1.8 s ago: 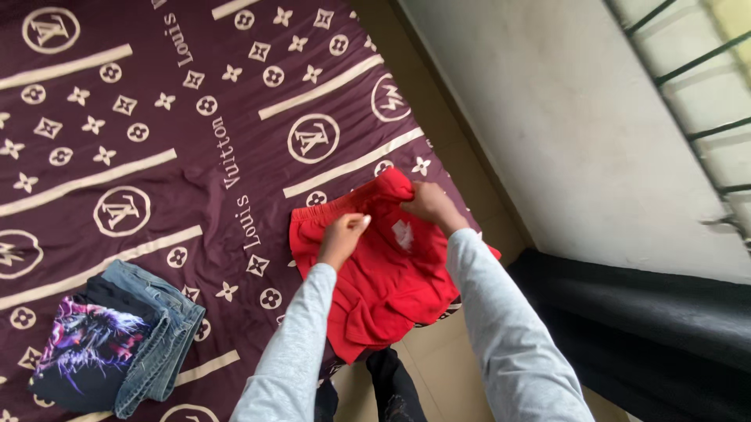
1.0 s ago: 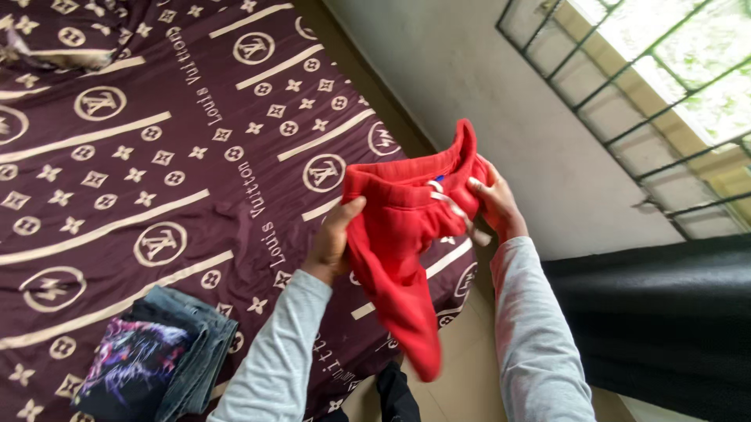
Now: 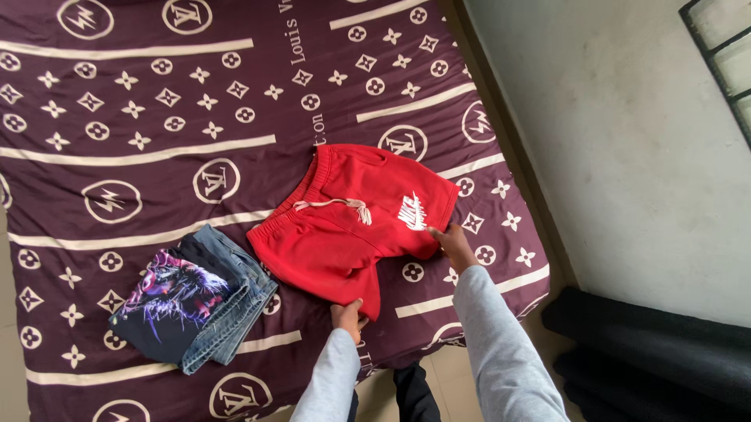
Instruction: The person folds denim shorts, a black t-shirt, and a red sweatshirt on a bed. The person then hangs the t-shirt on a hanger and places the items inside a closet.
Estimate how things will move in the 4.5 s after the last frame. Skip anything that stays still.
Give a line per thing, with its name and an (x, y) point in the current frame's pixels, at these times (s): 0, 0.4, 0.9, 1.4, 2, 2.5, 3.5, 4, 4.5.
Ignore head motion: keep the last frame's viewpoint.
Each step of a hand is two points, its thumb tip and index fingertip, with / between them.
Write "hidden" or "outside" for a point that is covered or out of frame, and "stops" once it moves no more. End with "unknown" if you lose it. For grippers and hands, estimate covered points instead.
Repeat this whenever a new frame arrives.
red Nike shorts: (350, 223) (349, 238) (360, 230) (341, 242) (338, 264) (321, 265) (288, 233) (288, 229) (297, 234)
left hand: (360, 298)/(348, 296) (339, 358)/(333, 356) (319, 151)/(322, 144) (312, 160)/(319, 160) (306, 264)/(314, 258) (350, 341)/(365, 316) (262, 239)/(260, 235) (290, 273)/(294, 256) (276, 255)/(268, 240)
right hand: (431, 228)/(437, 227) (440, 226)/(448, 217) (430, 190)/(444, 164) (401, 258)/(392, 241) (385, 282)/(382, 272) (387, 276)/(393, 254) (283, 273)/(279, 255) (296, 270)/(294, 255) (329, 265)/(335, 246)

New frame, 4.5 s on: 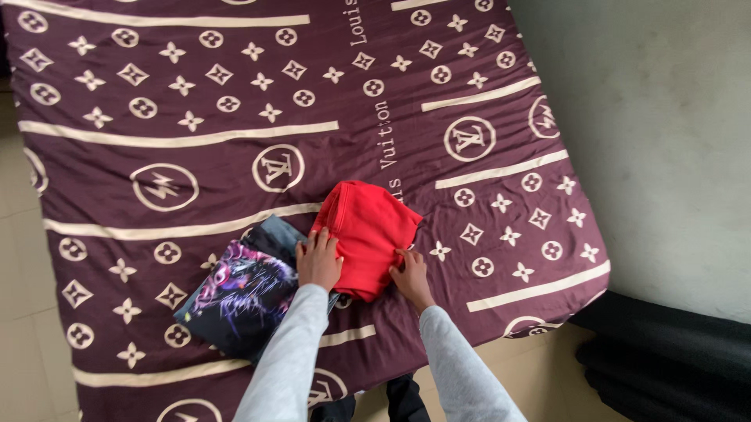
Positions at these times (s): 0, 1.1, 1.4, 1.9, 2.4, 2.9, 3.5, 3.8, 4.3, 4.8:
red Nike shorts: (366, 234) (394, 213) stops
black t-shirt with purple print: (237, 299) (254, 299) (242, 293) outside outside outside outside outside outside outside
left hand: (343, 256)/(336, 239) (224, 290)/(212, 288) (196, 275)/(198, 268) outside outside outside outside outside outside outside
right hand: (392, 269)/(398, 249) (281, 298)/(293, 284) (271, 292)/(295, 254) outside outside outside outside outside outside outside

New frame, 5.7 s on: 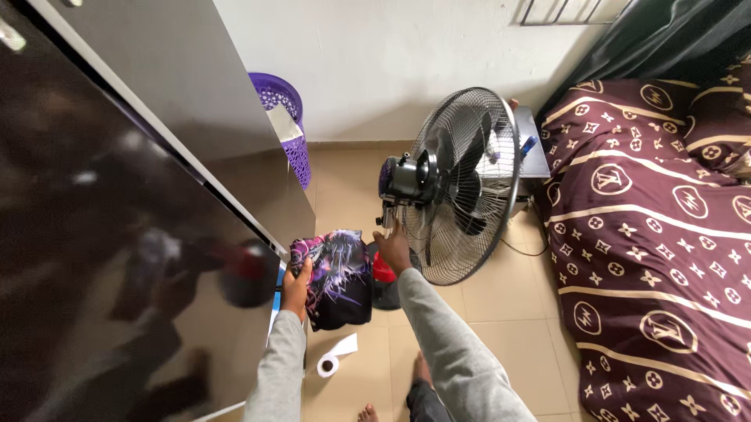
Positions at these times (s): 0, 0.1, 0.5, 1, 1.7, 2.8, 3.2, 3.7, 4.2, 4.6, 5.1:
black t-shirt with purple print: (336, 279) (336, 280) (331, 274) (332, 267) (361, 258) (365, 229) (310, 231) (233, 258) (258, 238) (255, 230) (247, 223)
red and black standing fan: (432, 193) (433, 194) (439, 202) (465, 219) (548, 242) (609, 242) stops
dark right-hinged closet door: (188, 100) (188, 100) (188, 100) (188, 100) (188, 100) (188, 100) (188, 100) (105, 64) (218, 44) (259, 29) (295, 13)
left hand: (308, 262)/(309, 257) (309, 263)/(309, 258) (305, 257)/(305, 253) (305, 251)/(303, 246) (336, 239)/(333, 231) (336, 218)/(334, 215) (272, 221)/(270, 214) (180, 251)/(184, 244) (212, 223)/(216, 216) (212, 215)/(214, 209) (198, 213)/(197, 208)
right hand: (374, 234)/(395, 218) (373, 226)/(398, 209) (377, 222)/(394, 213) (403, 227)/(413, 227) (481, 236)/(496, 238) (490, 217)/(508, 218) (223, 116)/(215, 88) (39, 31)/outside outside outside outside

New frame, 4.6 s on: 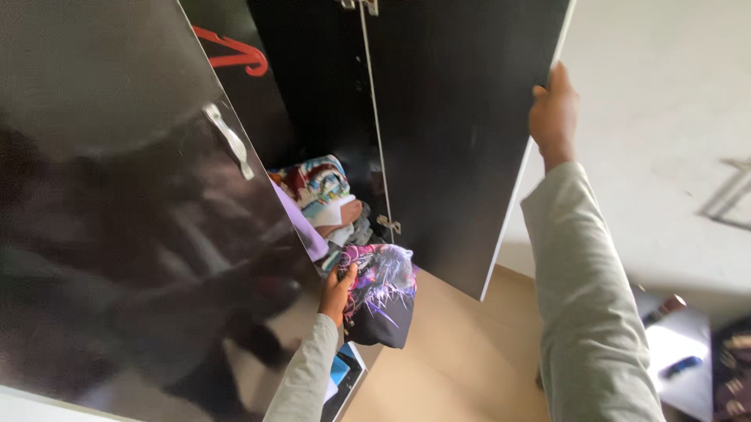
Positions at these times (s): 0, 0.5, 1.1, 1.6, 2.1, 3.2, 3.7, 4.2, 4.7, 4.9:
black t-shirt with purple print: (379, 293) (376, 284) (361, 286) (407, 270) (456, 286) (500, 296) (498, 321) (501, 350) (502, 362) (492, 352)
dark right-hinged closet door: (458, 135) (489, 132) stops
red plastic hanger: (229, 52) (229, 52) (190, 40) (419, 109) (565, 235) (649, 314) (673, 343) (596, 313) (568, 293) (575, 284)
left hand: (353, 265)/(355, 260) (345, 260)/(344, 253) (332, 259)/(334, 251) (380, 246)/(378, 242) (431, 262)/(418, 249) (434, 256)/(433, 240) (488, 269)/(488, 255) (477, 286)/(477, 264) (502, 277)/(503, 259) (490, 284)/(494, 263)
right hand: (545, 91)/(549, 64) (347, 89)/(340, 67) (228, 66)/(227, 68) (473, 135)/(465, 127) (545, 233)/(541, 224) (581, 303)/(592, 290) (566, 300)/(582, 289) (543, 317)/(555, 307) (494, 298)/(511, 284) (514, 292)/(527, 281)

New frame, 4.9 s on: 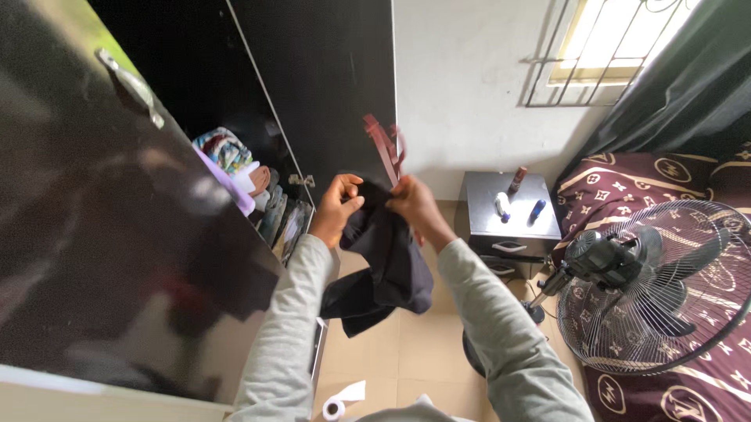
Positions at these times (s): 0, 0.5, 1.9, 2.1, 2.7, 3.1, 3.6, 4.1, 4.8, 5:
black t-shirt with purple print: (384, 258) (377, 258) (396, 259) (403, 245) (392, 215) (405, 228) (396, 226) (402, 225) (414, 236) (399, 230)
dark left-hinged closet door: (117, 223) (117, 223) (117, 223) (120, 258) (165, 272) (186, 412) (196, 418) (256, 357) stops
red plastic hanger: (391, 162) (414, 160) (402, 159) (396, 156) (369, 146) (365, 146) (357, 153) (364, 154) (372, 135) (373, 138)
left hand: (361, 202)/(358, 183) (334, 229)/(327, 220) (308, 219)/(297, 207) (246, 222)/(239, 226) (317, 298)/(312, 301) outside/(319, 418) outside (365, 189)/(357, 180) (390, 193)/(380, 194) (373, 184)/(371, 186)
right hand: (388, 204)/(395, 191) (417, 191)/(424, 188) (409, 191)/(412, 180) (407, 188)/(408, 175) (386, 176)/(387, 163) (383, 174)/(381, 163) (382, 182)/(381, 171) (383, 177)/(381, 164) (391, 166)/(387, 155) (389, 175)/(384, 157)

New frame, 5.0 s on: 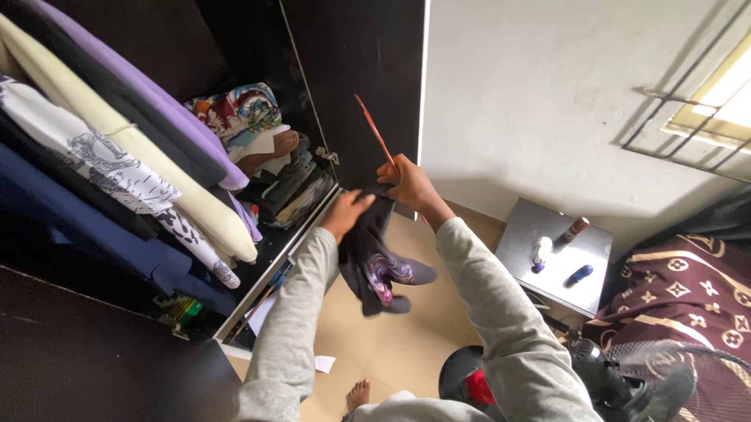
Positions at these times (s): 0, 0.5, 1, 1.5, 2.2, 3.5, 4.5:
black t-shirt with purple print: (378, 258) (349, 245) (357, 235) (386, 241) (404, 240) (368, 257) (313, 218)
red plastic hanger: (383, 148) (395, 156) (368, 185) (390, 145) (415, 152) (352, 172) (244, 95)
left hand: (370, 198)/(372, 198) (306, 163)/(309, 164) (351, 162)/(349, 163) (375, 235)/(366, 222) (371, 244)/(363, 229) (349, 194)/(346, 172) (254, 134)/(213, 91)
right hand: (386, 195)/(388, 173) (410, 173)/(404, 179) (364, 198)/(360, 201) (382, 167)/(374, 172) (404, 160)/(398, 168) (346, 201)/(343, 201) (320, 127)/(310, 106)

